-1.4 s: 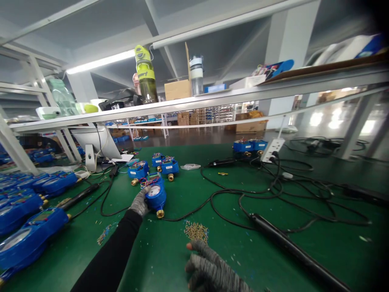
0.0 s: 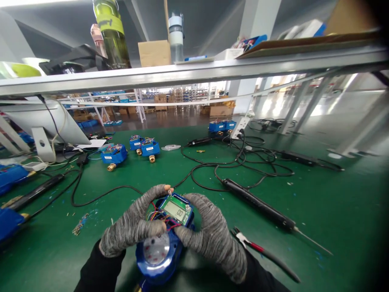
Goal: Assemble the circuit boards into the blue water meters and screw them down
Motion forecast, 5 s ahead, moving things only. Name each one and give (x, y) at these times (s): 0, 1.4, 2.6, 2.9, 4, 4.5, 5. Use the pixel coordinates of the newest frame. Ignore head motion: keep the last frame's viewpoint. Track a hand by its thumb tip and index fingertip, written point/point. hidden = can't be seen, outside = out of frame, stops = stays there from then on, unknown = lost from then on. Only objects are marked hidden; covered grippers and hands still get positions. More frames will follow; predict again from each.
blue water meter with brass fitting: (161, 246) (158, 250) (151, 247) stops
LCD circuit board in blue tray: (177, 210) (173, 214) (166, 215) stops
red-handled cutting pliers: (255, 247) (264, 258) (186, 208) (183, 208) (180, 210) (186, 209) (190, 208)
left hand: (162, 224)/(164, 187) (166, 219)/(165, 205) (162, 222)/(162, 211) stops
right hand: (177, 227)/(184, 199) (277, 278)/(266, 258) (182, 205)/(187, 191) (178, 208)/(186, 191) (185, 195)/(174, 189) (192, 200)/(190, 196) (194, 204)/(193, 196)

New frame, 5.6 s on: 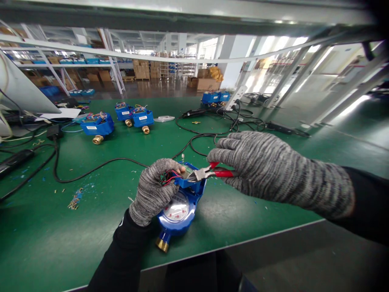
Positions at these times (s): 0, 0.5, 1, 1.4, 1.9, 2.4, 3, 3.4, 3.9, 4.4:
blue water meter with brass fitting: (180, 209) (180, 210) (179, 209) (180, 209) (180, 208) (181, 209) (179, 209) (179, 207) (178, 202) (180, 200)
LCD circuit board in blue tray: (188, 178) (188, 177) (187, 177) (187, 176) (185, 171) (187, 171) (185, 169) (183, 166) (168, 155) (164, 152)
red-handled cutting pliers: (213, 171) (214, 173) (213, 173) (212, 174) (212, 171) (247, 175) (244, 177) stops
left hand: (182, 184)/(181, 172) (182, 182)/(181, 172) (181, 182)/(181, 172) (180, 180)/(180, 170) (181, 177)/(179, 167) (180, 179)/(179, 169) (177, 177)/(178, 168) (181, 184)/(188, 173) (169, 161)/(172, 153) (168, 158)/(171, 151)
right hand: (222, 170)/(212, 162) (225, 171)/(214, 163) (220, 171)/(210, 163) (219, 170)/(214, 165) (206, 169)/(209, 167) (245, 174)/(239, 174) (223, 173)/(220, 167) (191, 163)/(185, 153) (183, 152)/(181, 142) (180, 163)/(180, 167)

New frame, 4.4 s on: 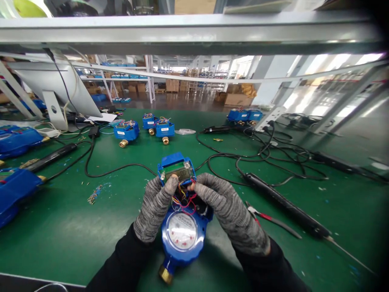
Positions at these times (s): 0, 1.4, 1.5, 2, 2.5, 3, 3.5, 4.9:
blue water meter with brass fitting: (184, 230) (183, 231) (184, 231) (189, 232) (188, 231) (192, 233) (187, 235) (189, 235)
LCD circuit board in blue tray: (177, 171) (180, 181) (184, 185) (207, 176) (221, 190) (205, 198) (204, 212) (192, 193)
left hand: (180, 179)/(184, 172) (179, 178)/(188, 184) (178, 179)/(186, 180) (175, 199)/(175, 194) (172, 179)/(174, 176) (195, 172)/(188, 168) (206, 168)/(200, 158) (205, 210)/(191, 182)
right hand: (192, 187)/(191, 190) (190, 197)/(193, 166) (189, 201)/(194, 169) (202, 191)/(221, 167) (207, 199)/(221, 175) (206, 193)/(206, 177) (208, 208)/(200, 166) (208, 188)/(198, 169)

